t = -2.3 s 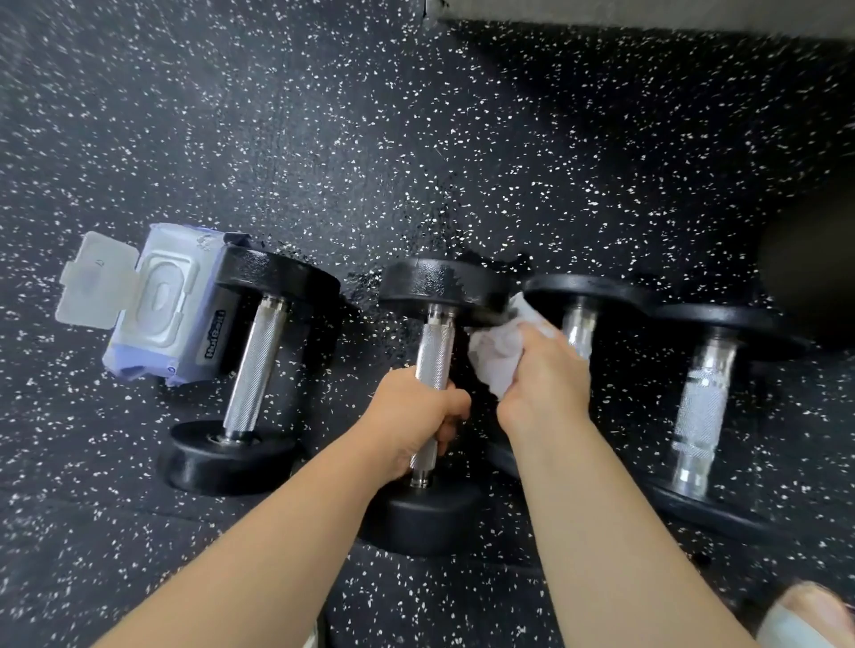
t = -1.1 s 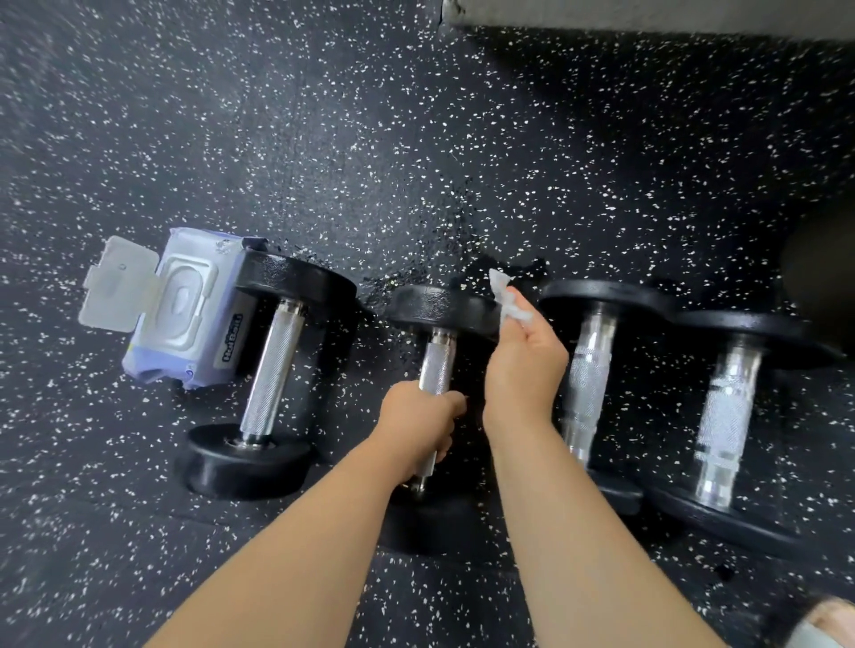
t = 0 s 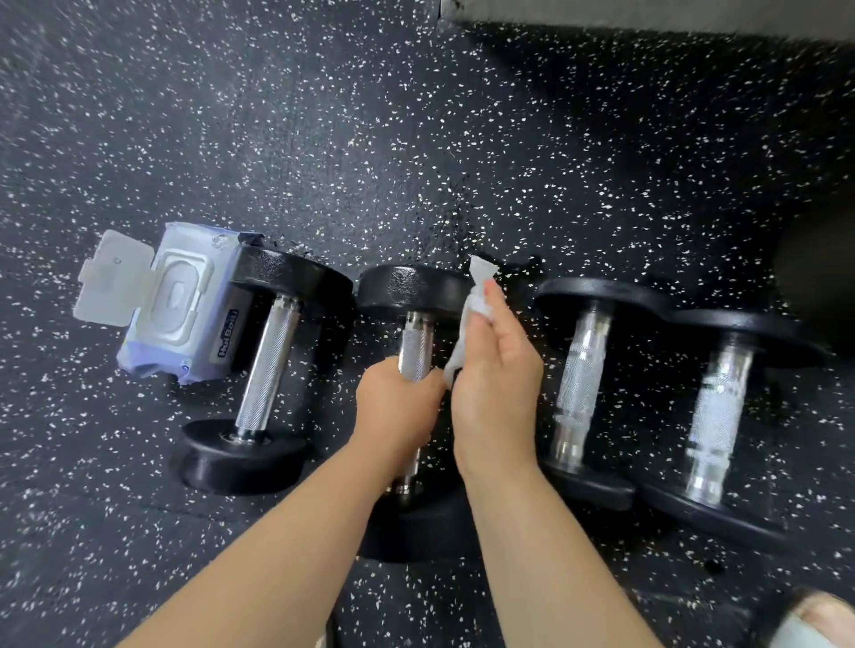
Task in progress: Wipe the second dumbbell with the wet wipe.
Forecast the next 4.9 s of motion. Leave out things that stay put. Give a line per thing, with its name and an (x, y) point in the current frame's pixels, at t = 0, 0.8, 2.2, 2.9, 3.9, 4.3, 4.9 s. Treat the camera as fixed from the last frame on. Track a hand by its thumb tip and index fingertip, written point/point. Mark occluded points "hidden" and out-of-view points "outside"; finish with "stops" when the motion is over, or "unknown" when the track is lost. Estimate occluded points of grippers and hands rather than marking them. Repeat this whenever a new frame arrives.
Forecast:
white wet wipe: (474, 305) (498, 325) (467, 356) (503, 337) (472, 327) (489, 318) (467, 334)
black dumbbell with thick heads: (412, 404) (421, 402) (418, 424) (407, 425) (409, 446) (422, 448) (417, 439)
left hand: (441, 377)/(420, 391) (452, 386)/(447, 392) (459, 435)/(416, 407) (449, 438)/(422, 418) (447, 458)/(430, 437) (465, 454)/(441, 440) (455, 437)/(433, 427)
right hand: (470, 304)/(472, 265) (497, 329)/(484, 301) (478, 335)/(487, 333) (504, 325)/(474, 303) (446, 320)/(411, 310) (471, 318)/(463, 326) (448, 314)/(420, 305)

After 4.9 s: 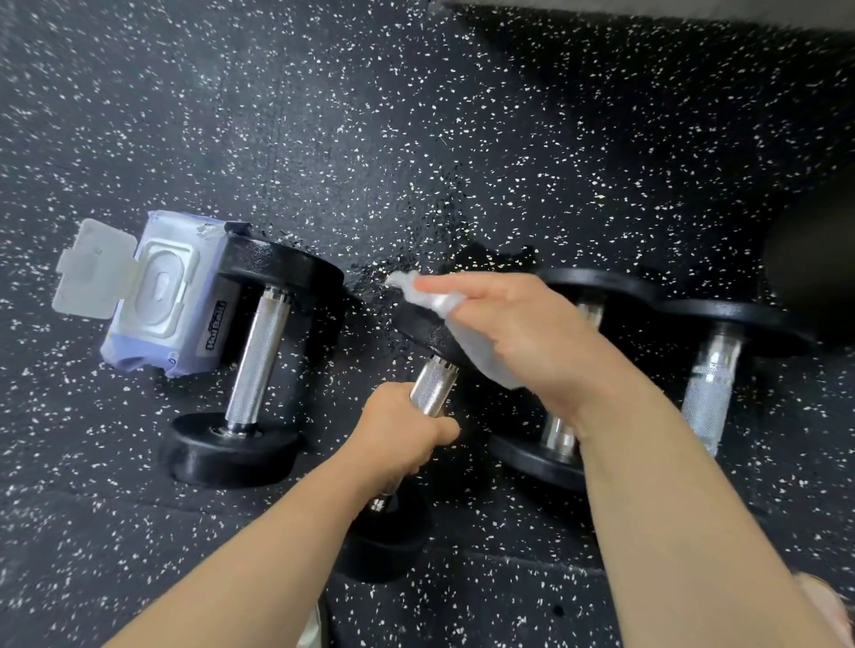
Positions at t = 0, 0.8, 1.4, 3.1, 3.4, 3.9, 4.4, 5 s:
white wet wipe: (461, 325) (517, 344) (558, 421) (459, 370) (442, 343) (445, 338) (448, 335) (427, 338)
black dumbbell with thick heads: (410, 430) (405, 421) (340, 417) (405, 384) (413, 397) (415, 397) (416, 398) (399, 404)
left hand: (448, 428)/(426, 418) (446, 410)/(418, 420) (337, 417)/(342, 405) (442, 366)/(416, 366) (421, 401)/(418, 373) (422, 397)/(414, 384) (425, 398)/(417, 383) (431, 382)/(407, 399)
right hand: (442, 304)/(412, 296) (514, 279)/(503, 297) (600, 367)/(547, 368) (479, 364)/(472, 344) (437, 354)/(429, 329) unknown

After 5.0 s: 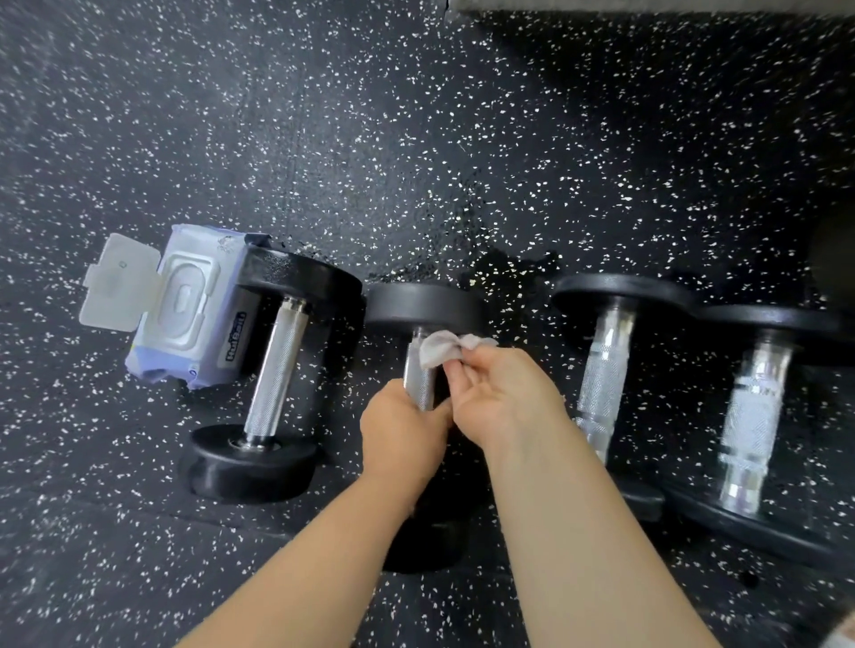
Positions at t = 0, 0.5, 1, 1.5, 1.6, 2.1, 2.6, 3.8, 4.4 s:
white wet wipe: (448, 347) (467, 343) (485, 358) (480, 375) (477, 381) (465, 366) (469, 346) (454, 377) (482, 359)
black dumbbell with thick heads: (419, 417) (439, 416) (436, 422) (422, 421) (419, 421) (426, 432) (424, 423) (391, 412) (424, 430)
left hand: (452, 394)/(428, 411) (471, 426)/(456, 412) (471, 438)/(454, 423) (444, 396)/(426, 381) (442, 395)/(422, 388) (463, 421)/(435, 425) (460, 430)/(442, 418) (434, 382)/(405, 401) (457, 424)/(449, 418)
right hand: (451, 350)/(452, 337) (478, 347)/(467, 338) (484, 357)/(472, 339) (473, 379)/(478, 360) (471, 388)/(477, 365) (464, 370)/(471, 357) (457, 348)/(467, 341) (456, 384)/(456, 371) (466, 363)/(464, 345)

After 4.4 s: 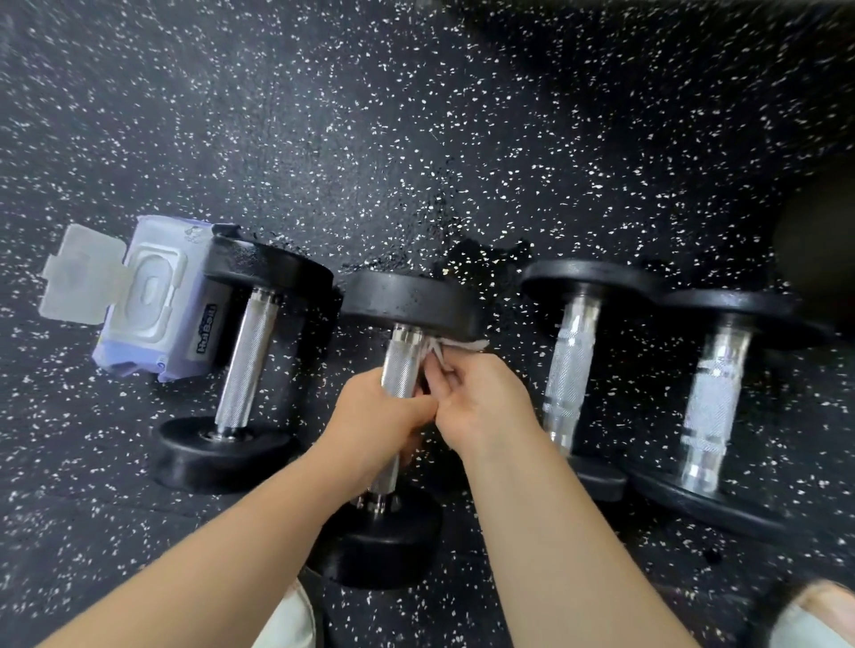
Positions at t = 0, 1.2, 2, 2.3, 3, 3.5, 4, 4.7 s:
white wet wipe: (452, 347) (410, 280) (488, 312) (476, 288) (431, 370) (468, 303) (453, 319) (490, 334)
black dumbbell with thick heads: (393, 418) (392, 417) (394, 413) (388, 419) (402, 453) (406, 446) (384, 446) (390, 448)
left hand: (427, 412)/(417, 406) (429, 375)/(429, 382) (431, 415)/(415, 407) (423, 432)/(407, 413) (435, 471)/(419, 451) (442, 457)/(421, 443) (419, 449)/(399, 435) (428, 451)/(411, 443)
right hand: (436, 351)/(434, 333) (437, 316)/(437, 273) (480, 339)/(459, 309) (469, 320)/(444, 291) (451, 350)/(408, 366) (478, 338)/(466, 327) (459, 341)/(434, 311) (499, 357)/(463, 346)

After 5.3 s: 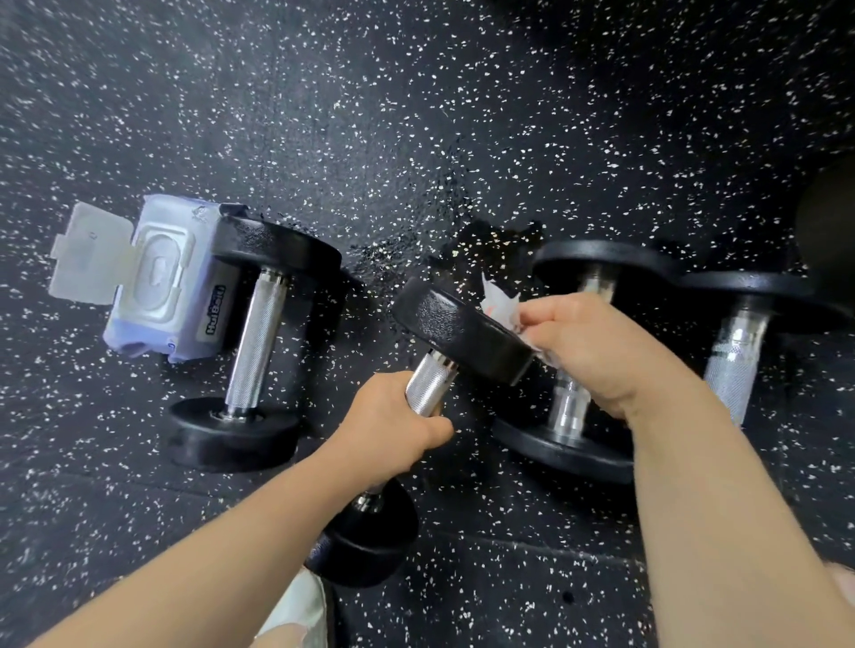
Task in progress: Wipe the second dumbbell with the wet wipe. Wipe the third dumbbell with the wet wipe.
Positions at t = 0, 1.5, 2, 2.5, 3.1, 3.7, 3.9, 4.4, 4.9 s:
white wet wipe: (504, 310) (507, 347) (522, 339) (591, 343) (629, 317) (542, 399) (571, 296) (573, 329) (544, 383)
black dumbbell with thick heads: (403, 428) (381, 382) (378, 371) (384, 374) stops
black dumbbell with thin plates: (581, 358) (581, 358) (581, 358) (581, 358) (581, 358) (561, 350) (557, 355) (551, 349) (547, 345)
left hand: (441, 427)/(420, 420) (413, 378)/(393, 373) (422, 356)/(402, 361) (456, 370)/(430, 316) (557, 409)/(537, 372) (548, 426)/(556, 400) (533, 423)/(549, 391) (527, 421)/(547, 394) (517, 417)/(546, 390)
right hand: (521, 348)/(485, 348) (535, 335)/(509, 328) (548, 330)/(519, 326) (622, 337)/(573, 317) (662, 312)/(627, 289) (556, 415)/(540, 410) (598, 309)/(576, 298) (554, 358)/(557, 361) (559, 386)/(541, 401)

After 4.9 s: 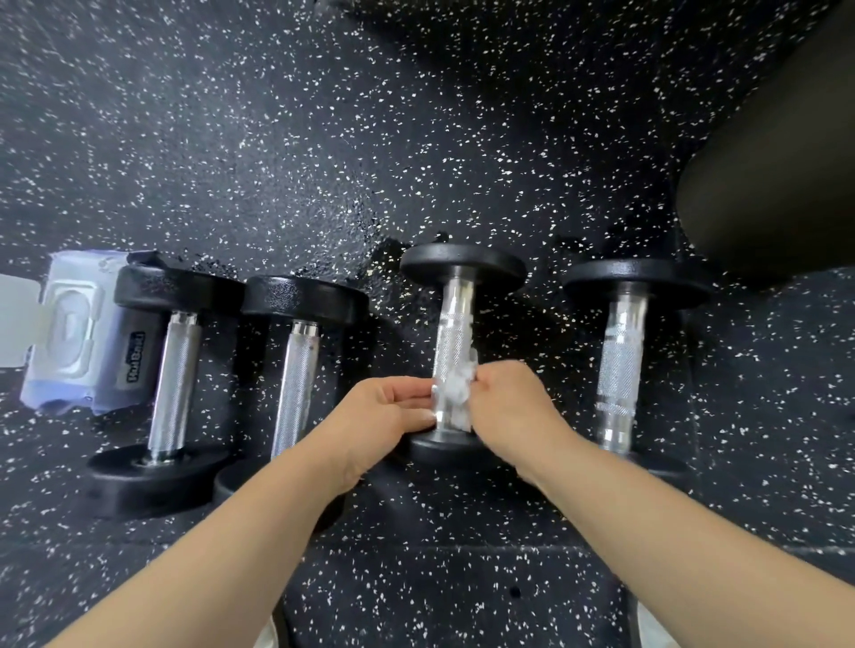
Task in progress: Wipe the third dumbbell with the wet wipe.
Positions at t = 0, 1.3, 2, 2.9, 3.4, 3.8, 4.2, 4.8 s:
white wet wipe: (457, 387) (495, 350) (446, 409) (501, 344) (551, 276) (518, 289) (513, 276) (534, 303)
black dumbbell with thin plates: (454, 350) (468, 379) (425, 372) (431, 375) (465, 370) (455, 374) (433, 360) (473, 369)
left hand: (433, 423)/(457, 394) (479, 418)/(476, 411) (376, 420)/(424, 410) (455, 376)/(442, 367) (492, 367)/(483, 362) (482, 373)/(473, 373) (454, 356)/(441, 352) (509, 323)/(489, 340)
right hand: (470, 388)/(455, 405) (488, 330)/(468, 339) (436, 399)/(410, 398) (498, 345)/(491, 326) (573, 225)/(523, 219) (557, 221)/(512, 223) (575, 202)/(507, 233) (535, 272)/(544, 265)

